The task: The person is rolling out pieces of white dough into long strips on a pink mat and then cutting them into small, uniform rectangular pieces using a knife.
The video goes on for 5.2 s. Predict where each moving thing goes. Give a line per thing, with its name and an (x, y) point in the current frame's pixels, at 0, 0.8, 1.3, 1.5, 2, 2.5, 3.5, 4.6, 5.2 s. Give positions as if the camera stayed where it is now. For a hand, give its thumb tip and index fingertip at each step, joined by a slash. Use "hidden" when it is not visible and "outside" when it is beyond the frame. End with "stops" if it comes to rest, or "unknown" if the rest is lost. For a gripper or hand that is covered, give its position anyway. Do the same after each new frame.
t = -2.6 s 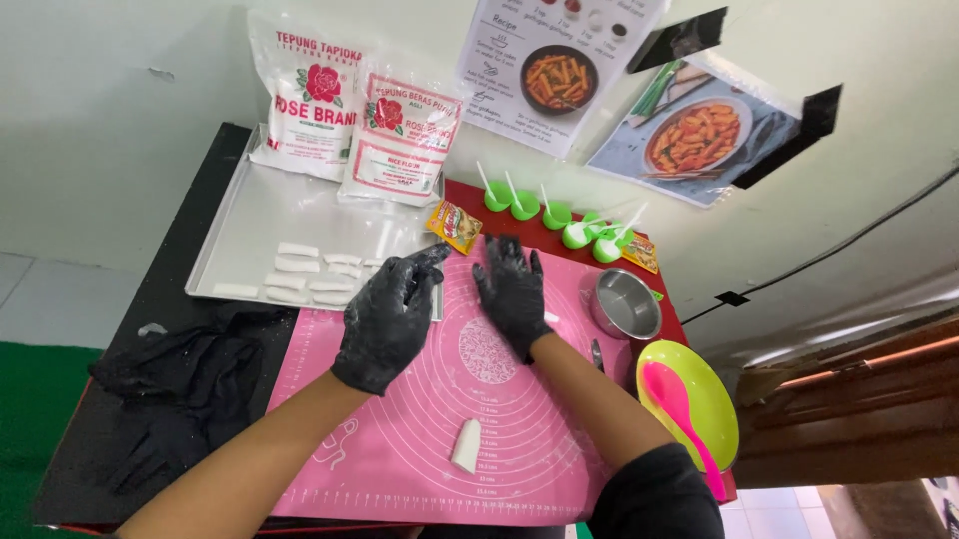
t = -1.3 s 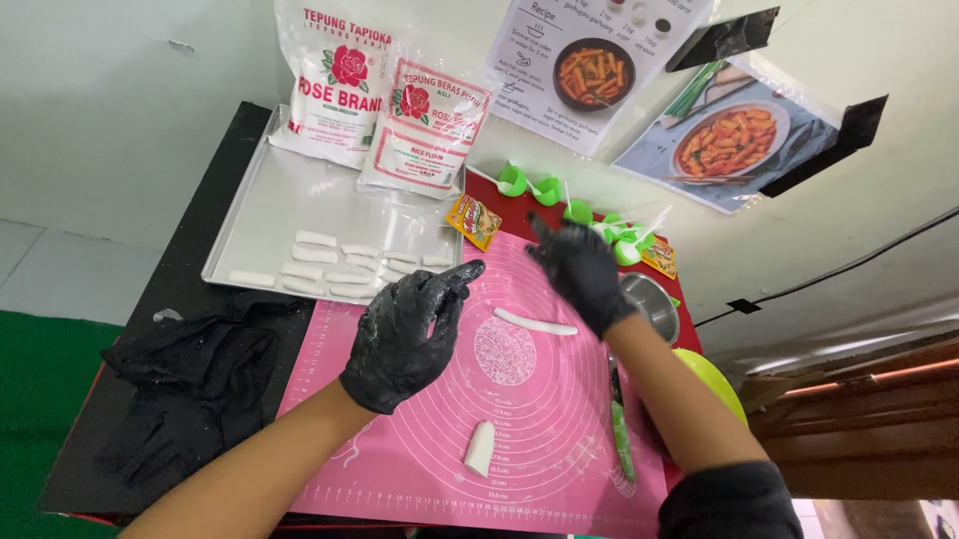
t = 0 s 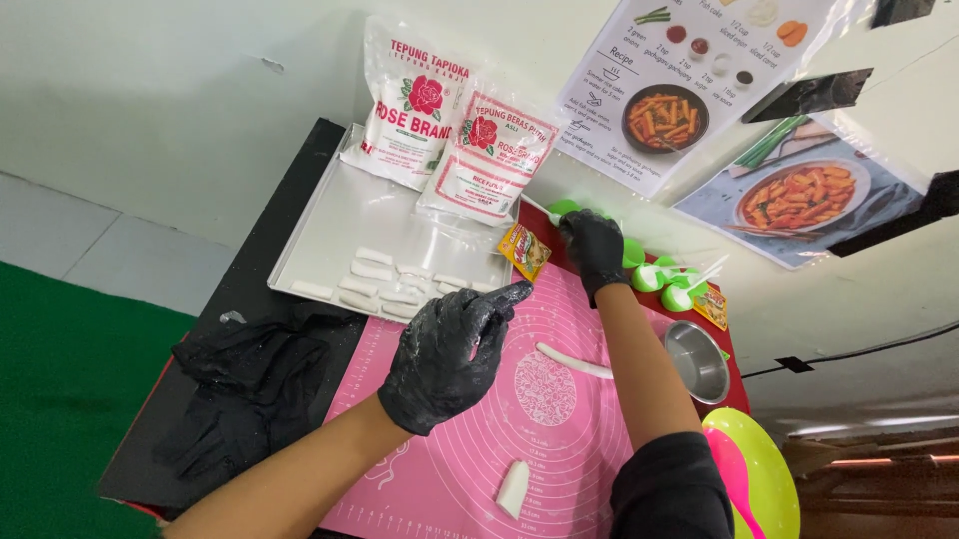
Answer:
small green cup: (563, 211) (572, 225) (585, 219) (576, 226) stops
white plastic spoon: (539, 207) (562, 201) (583, 191) (575, 201) stops
white plastic spoon: hidden hidden hidden hidden hidden hidden (591, 264) (638, 221) (599, 219)
right hand: (565, 229)/(565, 228) (571, 228)/(572, 228) (586, 222)/(589, 220) (577, 233)/(577, 235) (591, 220)/(593, 217) (612, 246)/(610, 228) (603, 251)/(600, 240) (638, 232)/(638, 233) (611, 227)/(612, 229)

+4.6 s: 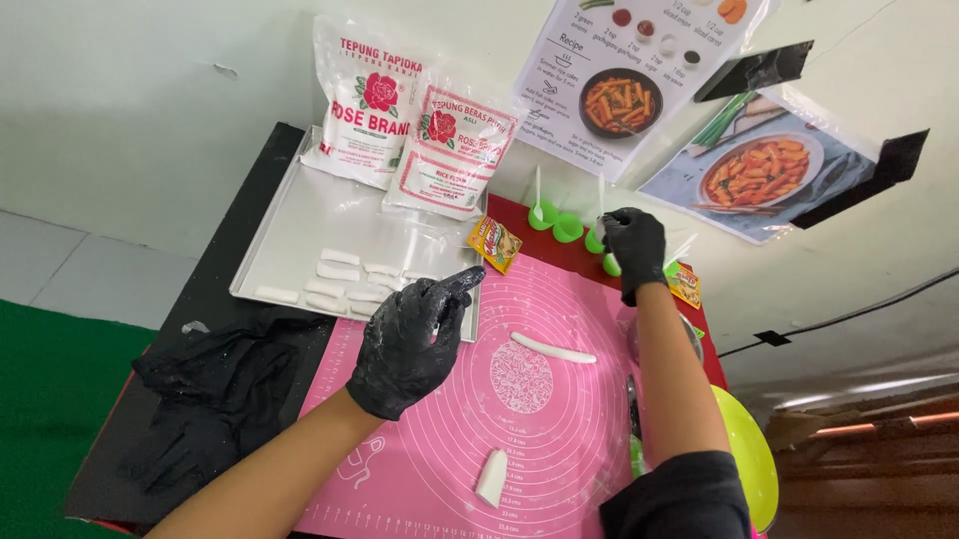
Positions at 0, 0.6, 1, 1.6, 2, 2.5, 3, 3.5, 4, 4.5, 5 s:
long white dough strip: (553, 350) (553, 350) (553, 350) (553, 346) (528, 330) (523, 328) (560, 364) (555, 340) (562, 332) (569, 334) (572, 351)
white plastic spoon: (601, 207) (563, 210) stops
left hand: (467, 297)/(459, 280) (462, 293)/(454, 279) (481, 302)/(469, 287) (485, 314)/(474, 299) (483, 316)/(472, 291) (473, 315)/(464, 288) (469, 314)/(460, 296) (475, 308)/(462, 287) (433, 274)/(436, 245) (411, 264)/(396, 228) (425, 270)/(411, 236)
right hand: (605, 217)/(606, 218) (579, 214)/(581, 217) (605, 235)/(609, 233) (555, 315)/(553, 280) (508, 308)/(519, 259) (506, 313)/(520, 265) (604, 312)/(617, 274) (544, 294)/(550, 258) (510, 302)/(524, 256) (494, 329)/(502, 282) (498, 349)/(511, 298)

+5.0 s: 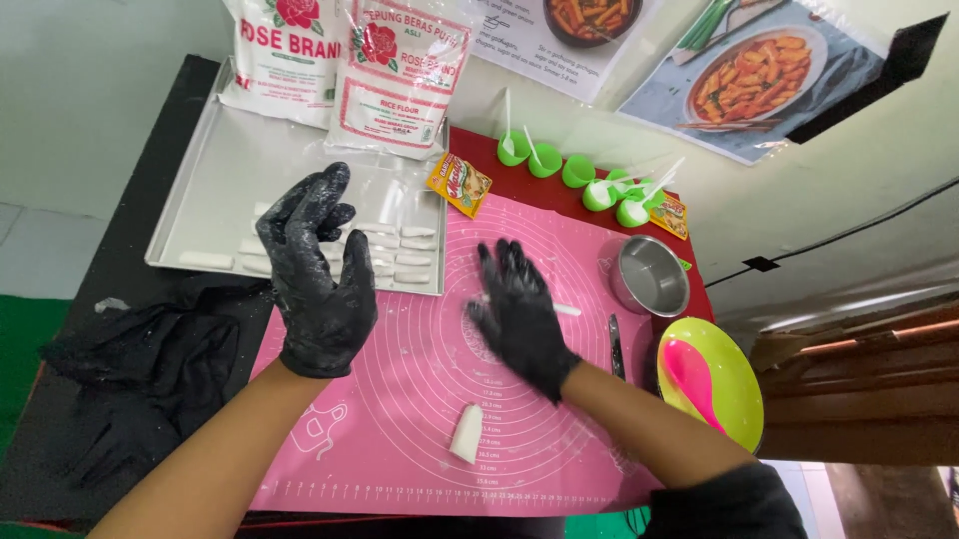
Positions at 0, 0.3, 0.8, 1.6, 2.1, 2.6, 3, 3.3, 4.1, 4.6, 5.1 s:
long white dough strip: (536, 305) (558, 274) (535, 296) (513, 296) (517, 292) (533, 320) (500, 304) (524, 280) (540, 263) (530, 282) (535, 255)
left hand: (362, 223)/(336, 182) (359, 227)/(345, 183) (376, 230)/(367, 190) (374, 233)/(369, 191) (379, 236)/(378, 193) (391, 240)/(394, 198) (393, 248)/(393, 199) (390, 243)/(387, 194) (402, 244)/(406, 202) (409, 251)/(412, 205) (400, 250)/(404, 205)
right hand: (467, 303)/(478, 246) (477, 209)/(497, 180) (468, 310)/(475, 253) (511, 252)/(511, 214) (517, 256)/(511, 217) (614, 265)/(611, 240) (495, 266)/(494, 222) (503, 221)/(501, 192) (552, 223)/(542, 206) (529, 334)/(537, 280) (548, 249)/(547, 216)

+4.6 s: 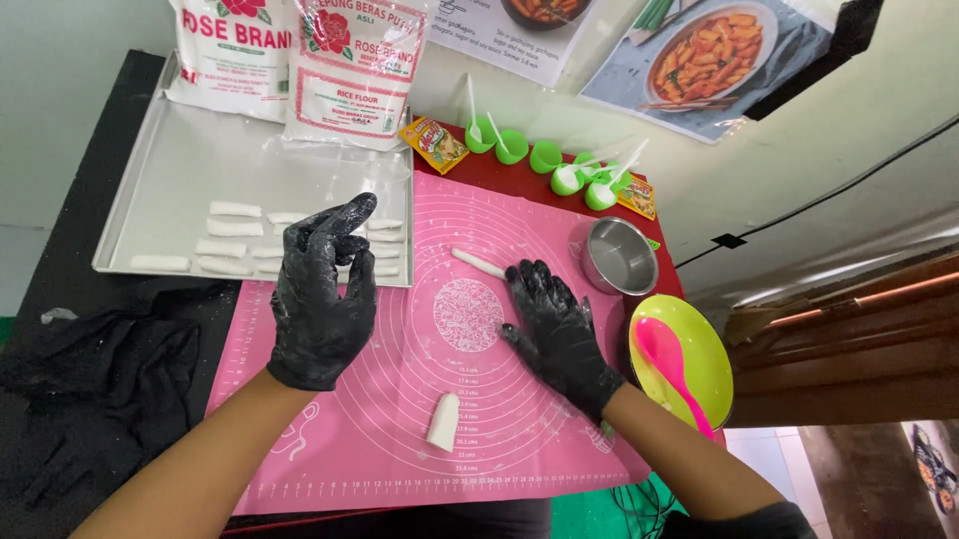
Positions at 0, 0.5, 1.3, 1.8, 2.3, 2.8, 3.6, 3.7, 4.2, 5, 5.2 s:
long white dough strip: (499, 273) (505, 245) stops
thick white dough lump: (444, 421) (444, 421) (444, 421) (444, 421) (444, 421) (446, 421) (459, 418) (459, 417) (460, 397) (456, 409) (455, 411)
green-handled knife: (607, 428) (607, 428) (607, 428) (593, 362) (590, 356) (586, 353) (580, 308) (573, 308) (569, 311) stops
left hand: (370, 247)/(369, 200) (360, 246)/(360, 200) (378, 262)/(393, 228) (381, 252)/(401, 223) (405, 293)/(418, 267) (457, 437)/(460, 378) (427, 431)/(475, 393) (427, 433)/(475, 389) (444, 406)/(472, 373) (436, 428)/(467, 385) (437, 431)/(465, 387)
right hand: (504, 324)/(508, 271) (519, 239)/(516, 205) (579, 311)/(583, 275) (582, 405)/(597, 364) (580, 385)/(604, 348) (579, 385)/(596, 351) (571, 333)/(595, 298) (566, 336)/(588, 300) (560, 341)/(583, 304) (558, 341)/(577, 305) (558, 341)/(574, 304)

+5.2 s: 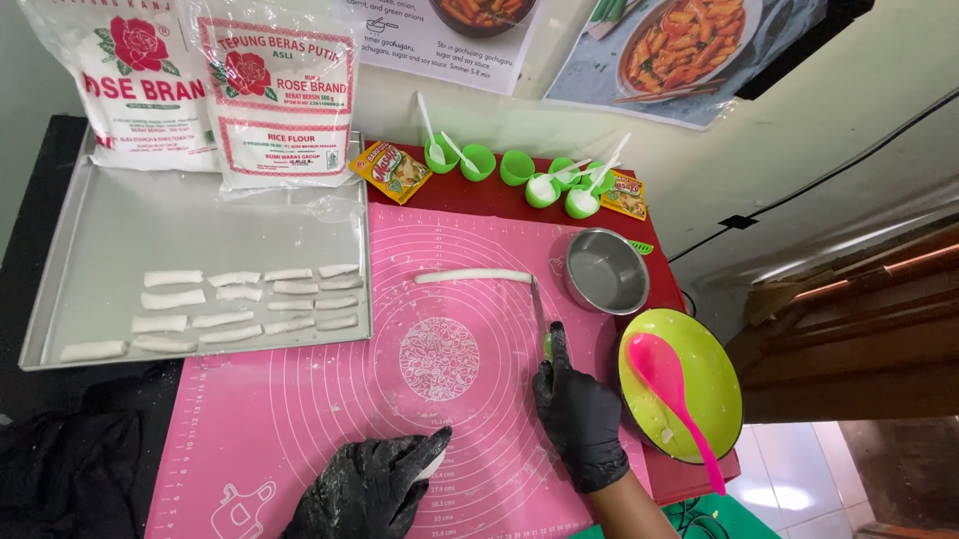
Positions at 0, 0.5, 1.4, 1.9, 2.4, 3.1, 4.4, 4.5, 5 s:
green-handled knife: (545, 337) (553, 332) (466, 406) (471, 348) (491, 314) (467, 331) (455, 339) stops
tiny white dough scrap: hidden (544, 267) (386, 471) (386, 471) (386, 471) hidden hidden hidden hidden
left hand: (416, 484)/(440, 437) (422, 478)/(442, 434) (352, 396)/(365, 381) (362, 410)/(365, 369) (373, 459)/(389, 417) (426, 463)/(362, 478) (385, 436)/(361, 440) (382, 435)/(366, 437) (377, 423)/(364, 423)
right hand: (544, 369)/(558, 326) (550, 368)/(564, 324) (504, 415)/(482, 394) (491, 374)/(491, 323) (508, 347)/(498, 318) (483, 364)/(487, 316) (470, 377)/(472, 329) stops

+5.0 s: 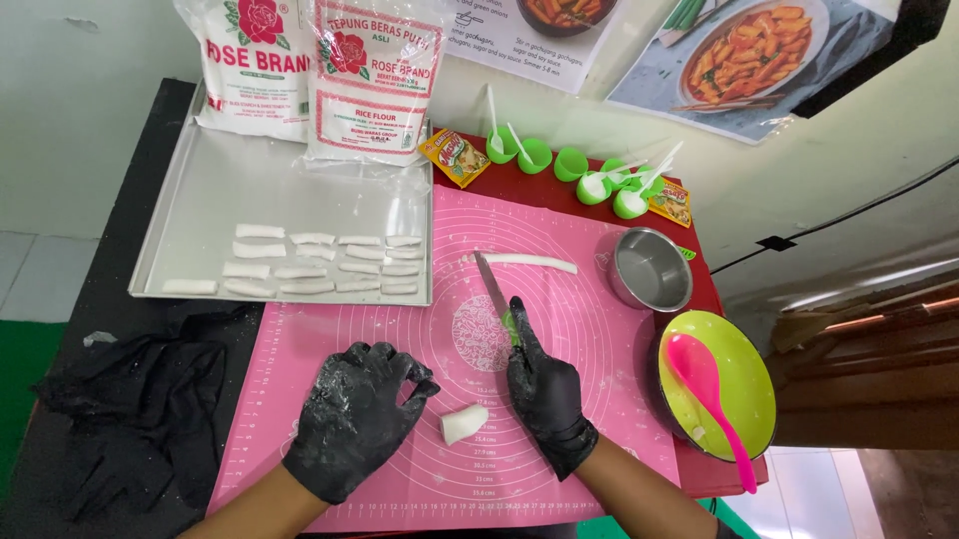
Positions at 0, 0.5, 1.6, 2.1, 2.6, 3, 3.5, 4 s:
green-handled knife: (506, 316) (501, 320) (503, 322) (485, 400) (481, 406) (497, 399) (525, 364) (519, 371)
tiny white dough scrap: (469, 259) (469, 259) (461, 265) (416, 349) hidden hidden hidden (454, 375)
left hand: (428, 383)/(417, 382) (431, 384)/(415, 382) (420, 369)/(410, 366) (393, 353)/(405, 343) (425, 360)/(398, 356) (427, 359)/(403, 357) (415, 361)/(409, 352) (448, 387)/(450, 377)
right hand: (516, 356)/(524, 311) (508, 362)/(510, 310) (519, 362)/(517, 314) (511, 426)/(497, 384) (503, 432)/(489, 389) (517, 435)/(512, 387) (536, 407)/(535, 355) (543, 427)/(564, 369)

